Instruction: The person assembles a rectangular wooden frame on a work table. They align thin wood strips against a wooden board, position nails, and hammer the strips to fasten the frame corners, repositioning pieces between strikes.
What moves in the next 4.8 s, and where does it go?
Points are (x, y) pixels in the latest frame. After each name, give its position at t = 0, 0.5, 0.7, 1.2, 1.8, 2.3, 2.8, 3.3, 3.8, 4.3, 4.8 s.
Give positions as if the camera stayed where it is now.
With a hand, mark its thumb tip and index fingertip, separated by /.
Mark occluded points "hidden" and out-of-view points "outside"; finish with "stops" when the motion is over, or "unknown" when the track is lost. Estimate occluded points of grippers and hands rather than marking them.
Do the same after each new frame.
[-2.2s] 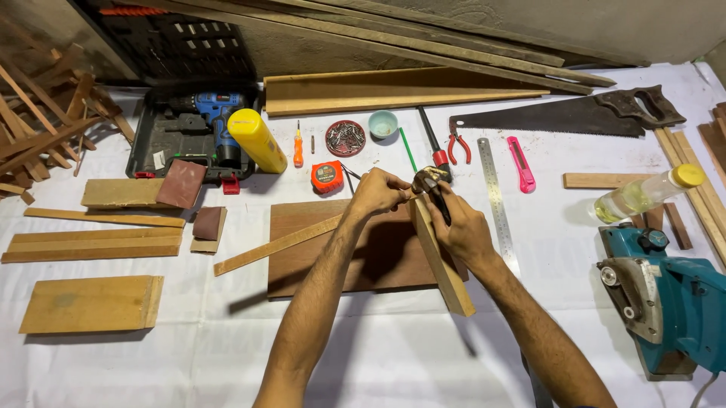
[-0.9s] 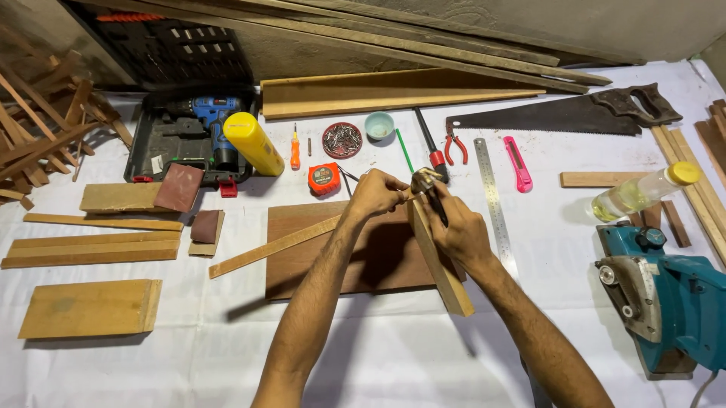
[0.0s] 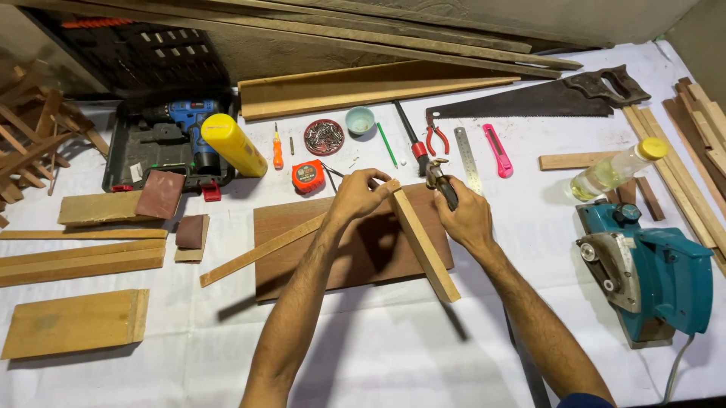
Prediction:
claw hammer: (442, 184) (450, 198) (448, 199) (445, 199) (455, 212) stops
thin wood strip: (295, 235) (304, 223) (302, 214) (300, 210) (298, 216) (272, 218) (288, 215) stops
thick wooden block: (424, 245) (411, 249) (405, 245) (405, 241) (410, 245) (395, 247) stops
thin wood strip: (83, 235) (83, 235) (83, 235) (83, 235) (83, 235) (83, 235) (83, 235) (96, 245) (193, 242) (295, 233) (302, 227)
left hand: (392, 188)/(387, 180) (393, 189)/(382, 182) (388, 180)/(380, 175) (390, 178)/(379, 173) (356, 182)/(345, 173) (176, 239)/(174, 235) (117, 261)/(114, 257) (107, 252)/(91, 234) (192, 249)/(179, 231) (311, 235)/(306, 218) (322, 229)/(315, 211)
right hand: (437, 193)/(441, 183) (445, 212)/(454, 191) (443, 216)/(452, 195) (441, 219)/(451, 192) (392, 206)/(388, 179) (212, 255)/(200, 239) (149, 254)/(138, 238) (155, 239)/(150, 229) (234, 220)/(240, 210) (373, 208)/(378, 194) (377, 196)/(382, 189)

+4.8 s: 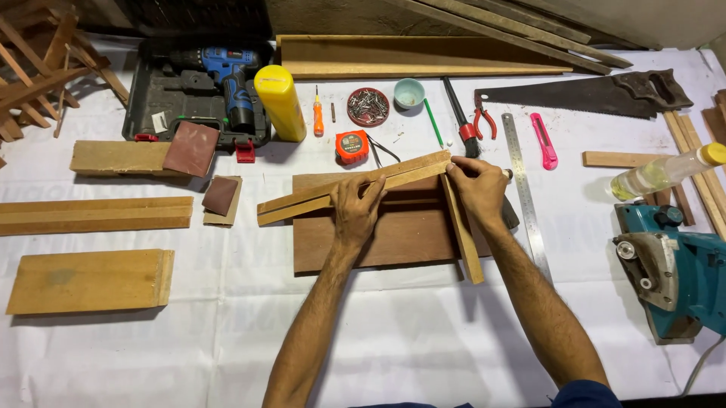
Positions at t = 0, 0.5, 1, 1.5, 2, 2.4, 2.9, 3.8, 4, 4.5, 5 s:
thin wood strip: (352, 181) (352, 181) (352, 181) (352, 181) (352, 181) (352, 181) (370, 185) (343, 163) stops
thick wooden block: (463, 227) (463, 227) (463, 227) (463, 227) (463, 227) (463, 227) (467, 215) (447, 191) stops
thin wood strip: (355, 193) (356, 190) (360, 187) (360, 186) (359, 186) (361, 191) (361, 198) (361, 224) (370, 233) (373, 263) (372, 268)
left hand: (386, 195)/(383, 176) (387, 193)/(385, 175) (381, 192)/(381, 174) (351, 195)/(365, 170) (351, 194)/(366, 170) (354, 201)/(372, 176) (378, 209)/(384, 190) (390, 230)/(388, 211) (398, 242)/(394, 222) (464, 258)/(456, 239) (465, 257)/(459, 248)
right hand: (451, 167)/(455, 161) (454, 164)/(457, 158) (452, 162)/(455, 156) (451, 162)/(455, 157) (452, 163)/(455, 157) (458, 167)/(462, 161) (458, 238)/(470, 195) (458, 214)/(465, 182) (478, 227)/(475, 215) (481, 239)/(478, 229) (482, 247)/(483, 243)

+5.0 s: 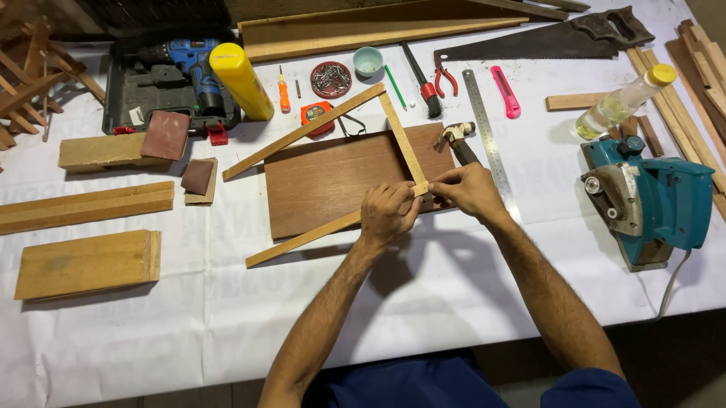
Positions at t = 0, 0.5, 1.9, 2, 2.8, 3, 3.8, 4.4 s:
left hand: (419, 200)/(413, 193) (420, 198)/(414, 186) (394, 171)/(383, 161) (368, 142)/(360, 137) (306, 79)/(302, 72) (304, 78)/(303, 73) (308, 80)/(303, 73) (308, 56)/(308, 52)
right hand: (431, 187)/(434, 184) (432, 189)/(432, 184) (418, 155)/(418, 145) (390, 128)/(391, 121) (327, 70)/(320, 68) (330, 69)/(319, 71) (321, 77)/(321, 74) (315, 49)/(323, 53)

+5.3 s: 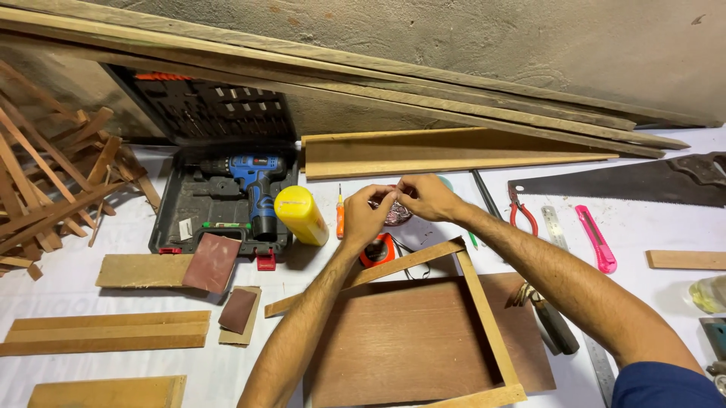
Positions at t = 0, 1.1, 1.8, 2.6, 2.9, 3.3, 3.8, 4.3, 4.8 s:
claw hammer: (546, 315) (567, 323) (570, 369) outside outside outside outside outside outside
thin wood strip: (476, 400) (476, 400) outside outside outside outside outside outside outside
small nail: (396, 189) hidden hidden hidden outside outside outside outside outside
left hand: (395, 194)/(394, 190) (542, 378)/(536, 367) outside/(512, 401) outside outside outside outside outside outside
right hand: (396, 194)/(401, 195) (571, 336)/(580, 312) (562, 400)/(566, 391) outside outside outside outside outside outside

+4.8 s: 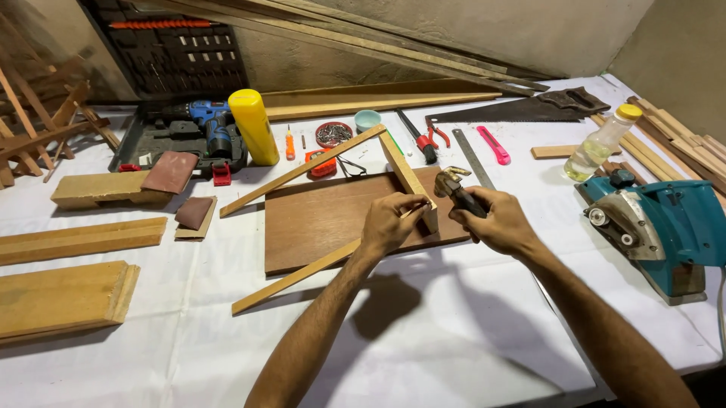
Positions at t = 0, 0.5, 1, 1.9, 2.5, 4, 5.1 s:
claw hammer: (459, 194) (448, 195) (471, 187) (458, 195) (456, 187) (454, 180) (456, 186)
right hand: (452, 215)/(453, 206) (449, 216)/(453, 201) (452, 210)/(461, 202) (441, 208)/(450, 197) (458, 205)/(460, 197) (442, 200)/(453, 186) (444, 201)/(452, 193)

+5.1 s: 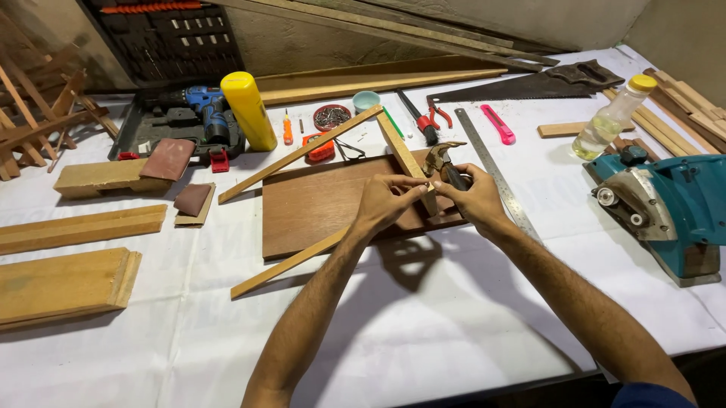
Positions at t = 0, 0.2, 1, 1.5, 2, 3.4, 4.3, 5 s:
claw hammer: (448, 168) (459, 161) (434, 179) (447, 164) (440, 183) (442, 167) (445, 178) (442, 178)
right hand: (436, 184)/(445, 175) (454, 177)/(456, 169) (443, 197)/(447, 182) (449, 189)/(453, 170) (444, 196)/(446, 169) (441, 190)/(446, 173) (450, 200)/(454, 188) (447, 197)/(453, 191)

